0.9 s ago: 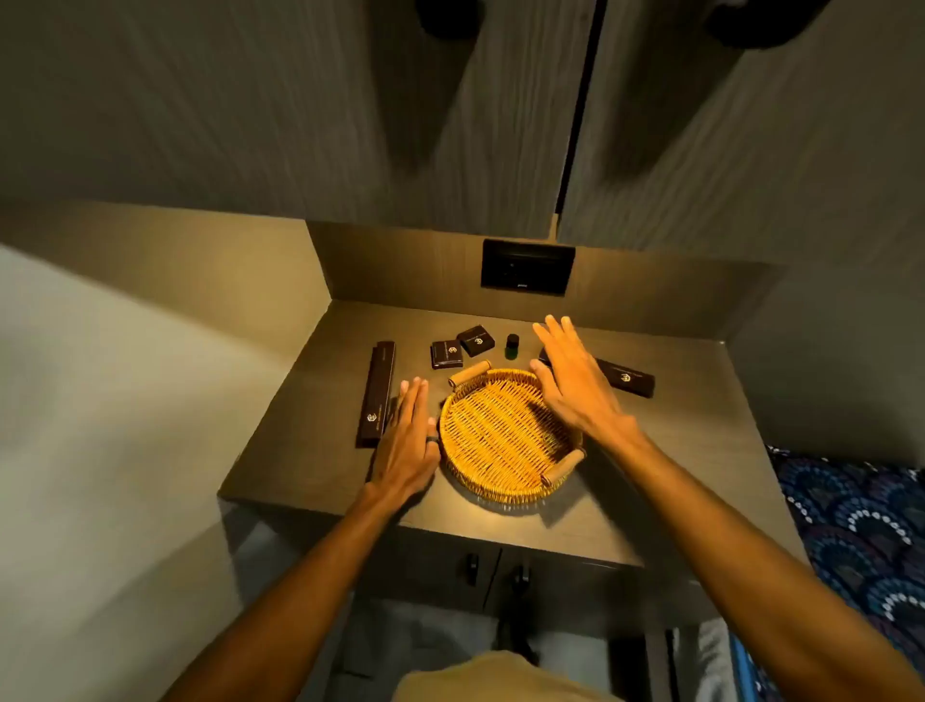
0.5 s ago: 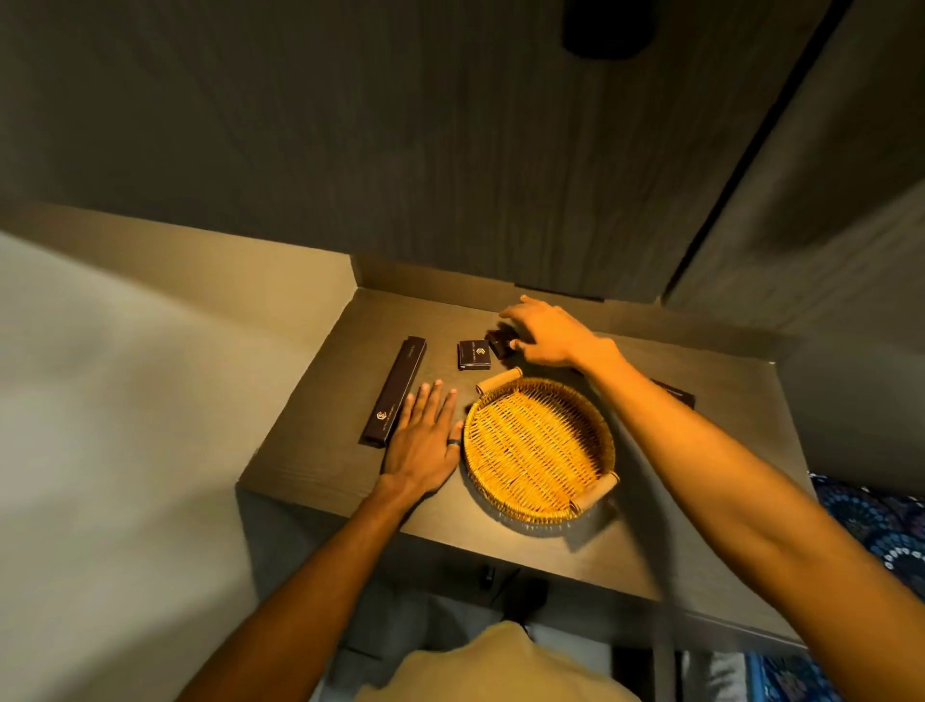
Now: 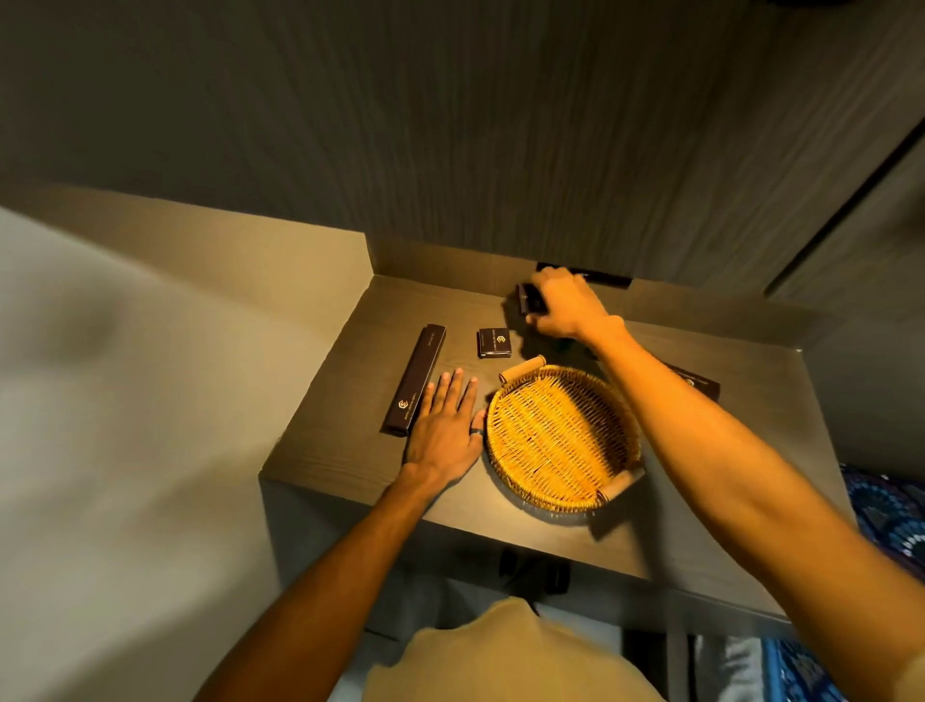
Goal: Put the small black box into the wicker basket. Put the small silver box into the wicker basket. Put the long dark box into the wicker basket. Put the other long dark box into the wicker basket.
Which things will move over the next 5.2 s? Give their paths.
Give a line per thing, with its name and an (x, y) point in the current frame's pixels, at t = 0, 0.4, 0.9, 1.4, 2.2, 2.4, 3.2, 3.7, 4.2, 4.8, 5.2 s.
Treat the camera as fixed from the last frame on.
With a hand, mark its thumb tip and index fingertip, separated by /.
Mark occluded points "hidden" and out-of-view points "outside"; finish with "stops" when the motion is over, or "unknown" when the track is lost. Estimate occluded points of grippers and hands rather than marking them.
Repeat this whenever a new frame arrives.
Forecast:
small dark square box: (530, 300) (544, 440) (530, 454) stops
small dark square box: (494, 343) (494, 343) (494, 343) (494, 343) (564, 427) (558, 424) stops
long dark box: (679, 378) (679, 378) (679, 378) (679, 378) (679, 378) (679, 378) (650, 369) (637, 363) (599, 456) stops
right hand: (536, 322)/(537, 297) (550, 461)/(524, 421) (539, 475)/(507, 434) (512, 338)/(501, 308) (580, 440)/(541, 405) (579, 443)/(539, 403) (666, 404)/(661, 353) (677, 387)/(652, 347) (641, 447)/(595, 414) (534, 390)/(495, 329) (442, 369)/(408, 351)

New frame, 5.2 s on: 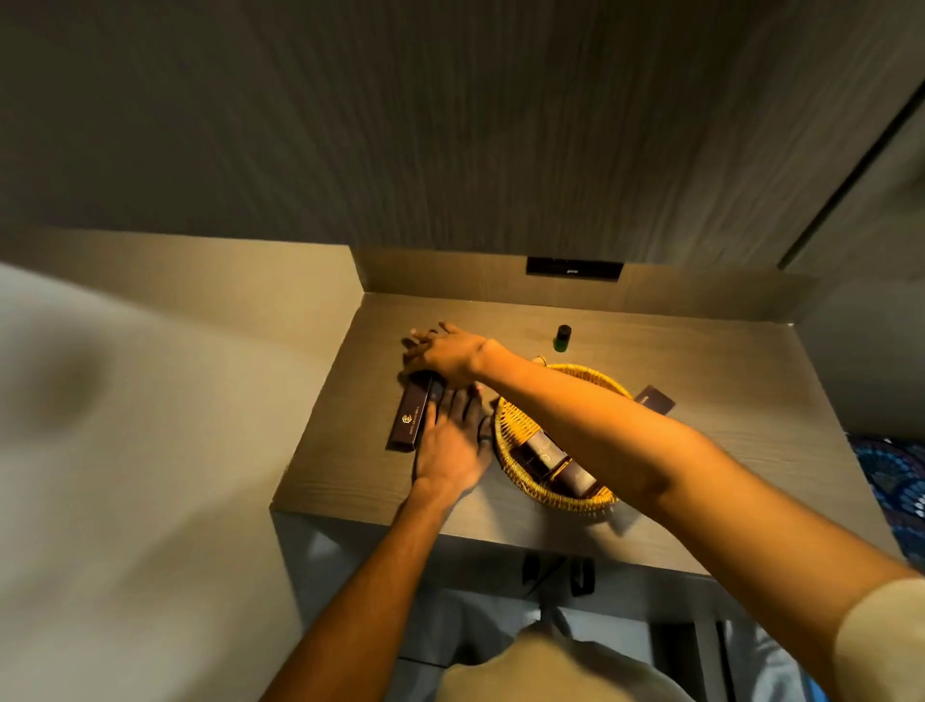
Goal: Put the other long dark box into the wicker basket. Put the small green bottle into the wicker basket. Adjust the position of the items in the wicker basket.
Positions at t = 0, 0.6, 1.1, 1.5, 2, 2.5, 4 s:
long narrow dark box: (415, 397) (545, 346) (550, 393) stops
small green bottle: (562, 337) (562, 337) (562, 337) (562, 337) (573, 299) (611, 399) (583, 402)
left hand: (486, 429)/(476, 388) (486, 423)/(476, 384) (485, 420)/(477, 382) (484, 419)/(476, 382) (485, 418)/(475, 382) (484, 420)/(476, 384) (522, 423)/(522, 361)
right hand: (442, 379)/(407, 365) (590, 349)/(570, 317) (596, 378)/(562, 355) (570, 346)/(559, 312) (573, 309)/(571, 307) (617, 409)/(597, 393) (640, 452)/(657, 405)

